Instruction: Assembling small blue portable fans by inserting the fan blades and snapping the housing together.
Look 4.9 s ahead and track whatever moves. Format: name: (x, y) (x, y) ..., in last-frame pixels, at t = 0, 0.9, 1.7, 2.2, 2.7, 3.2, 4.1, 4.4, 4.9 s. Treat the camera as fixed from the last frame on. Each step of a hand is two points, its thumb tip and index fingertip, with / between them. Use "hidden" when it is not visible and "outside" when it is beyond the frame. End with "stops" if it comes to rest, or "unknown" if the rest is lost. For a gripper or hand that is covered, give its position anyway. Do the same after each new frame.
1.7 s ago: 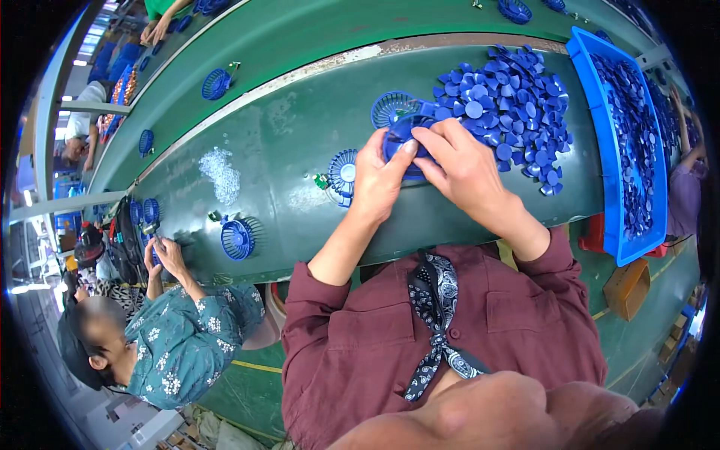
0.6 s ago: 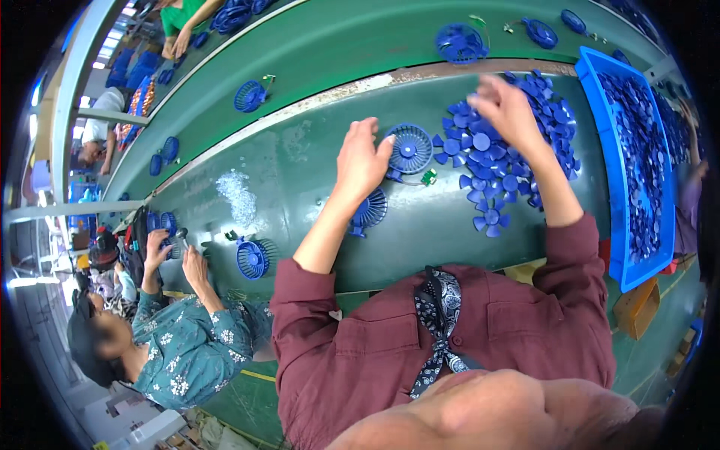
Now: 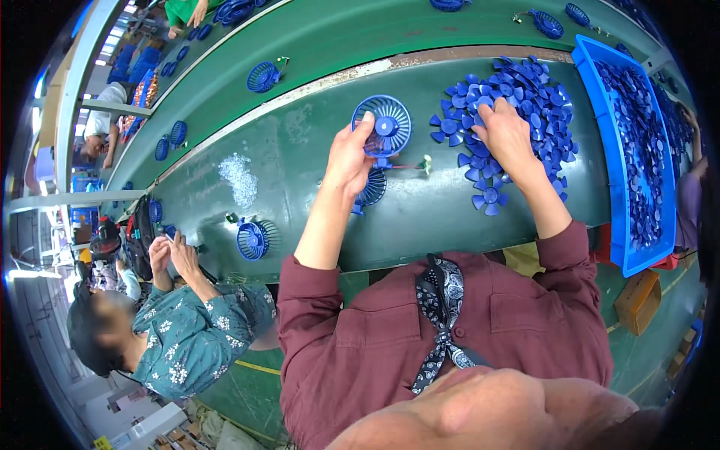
blue fan housing with wired circuit board: (381, 125) (414, 150) (444, 13) stops
blue fan housing with wired circuit board: (262, 77) (262, 77) (301, 59) (318, 65) (413, 146) (411, 188) (471, 35) stops
blue fan housing with wired circuit board: (254, 240) (254, 240) (254, 240) (254, 240) (254, 240) (254, 240) (261, 236) (287, 145) (325, 121)
blue plastic fan blade: (488, 109) (415, 144) (436, 13) (436, 13) hidden hidden hidden hidden hidden
blue plastic fan blade: hidden hidden (486, 100) (484, 105) (449, 147) (420, 171) hidden hidden hidden
left hand: (370, 114)/(382, 122) (416, 146)/(413, 138) (283, 65)/(281, 76) (303, 70)/(314, 74) (390, 124)/(411, 131) (421, 170)/(417, 159) (274, 242)/(266, 239) (305, 159)/(301, 155) (391, 193)/(372, 156)
right hand: (481, 128)/(488, 115) (430, 164)/(428, 130) (484, 98)/(487, 84) (483, 119)/(491, 107) (455, 163)/(458, 136) (440, 174)/(440, 141) (485, 86)/(490, 70) (474, 129)/(473, 115) (450, 145)/(450, 130)

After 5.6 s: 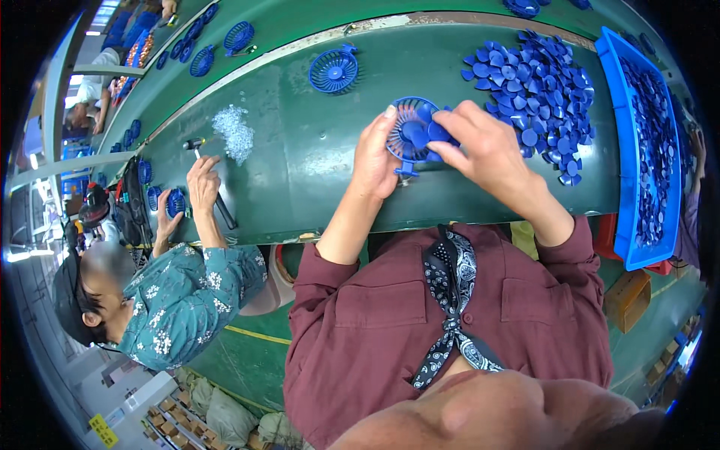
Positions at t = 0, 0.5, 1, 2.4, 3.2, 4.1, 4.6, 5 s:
blue fan housing with wired circuit board: (413, 128) (415, 128) (415, 123) (406, 115) hidden outside outside hidden
blue fan housing with wired circuit board: (334, 71) (334, 71) (334, 71) (334, 71) (326, 99) (368, 124) stops
blue fan housing with wired circuit board: (202, 61) (202, 61) (202, 61) (202, 61) (202, 61) (258, 22) (309, 21) (367, 55)
blue fan housing with wired circuit board: (238, 36) (238, 36) (238, 36) (238, 36) (238, 36) (238, 36) outside (436, 83)
blue plastic fan blade: (425, 130) (412, 122) (410, 116) (402, 111) hidden outside outside hidden
left hand: (388, 107)/(411, 109) (416, 130)/(410, 114) (416, 127)/(409, 111) (412, 115)/(398, 101) (348, 124)/(343, 109) (283, 40)/(277, 19) (334, 15)/(343, 6) (373, 86)/(383, 65)
right hand: (440, 147)/(443, 123) (430, 145)/(430, 112) (426, 134)/(429, 109) (422, 120)/(434, 110) (440, 155)/(434, 136) (427, 170)/(429, 161) (425, 167)/(427, 162) (428, 161)/(429, 153)

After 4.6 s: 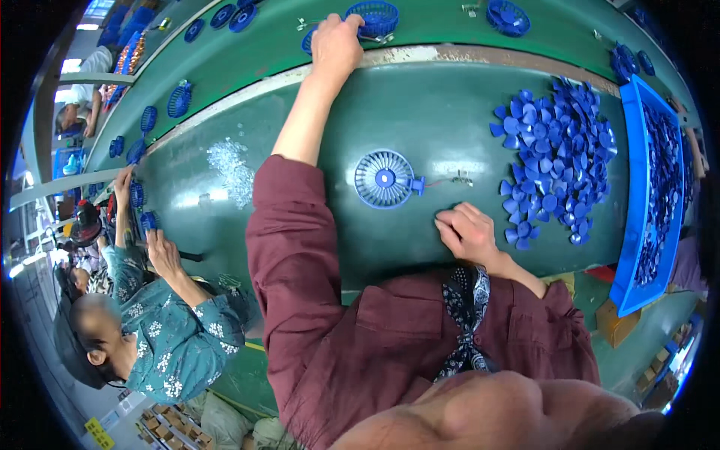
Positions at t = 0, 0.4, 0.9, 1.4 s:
blue fan housing with wired circuit board: (384, 179) (384, 179) (379, 184) (380, 193)
blue fan housing with wired circuit board: (319, 40) (392, 101) stops
blue fan housing with wired circuit board: (372, 19) (465, 140) stops
left hand: (349, 34)/(360, 23) (395, 137)/(410, 114) (409, 221)/(390, 183) (390, 205)/(385, 191)
right hand: (441, 223)/(444, 220) (445, 220)/(448, 213) (430, 221)/(432, 219) (423, 237)/(423, 230)

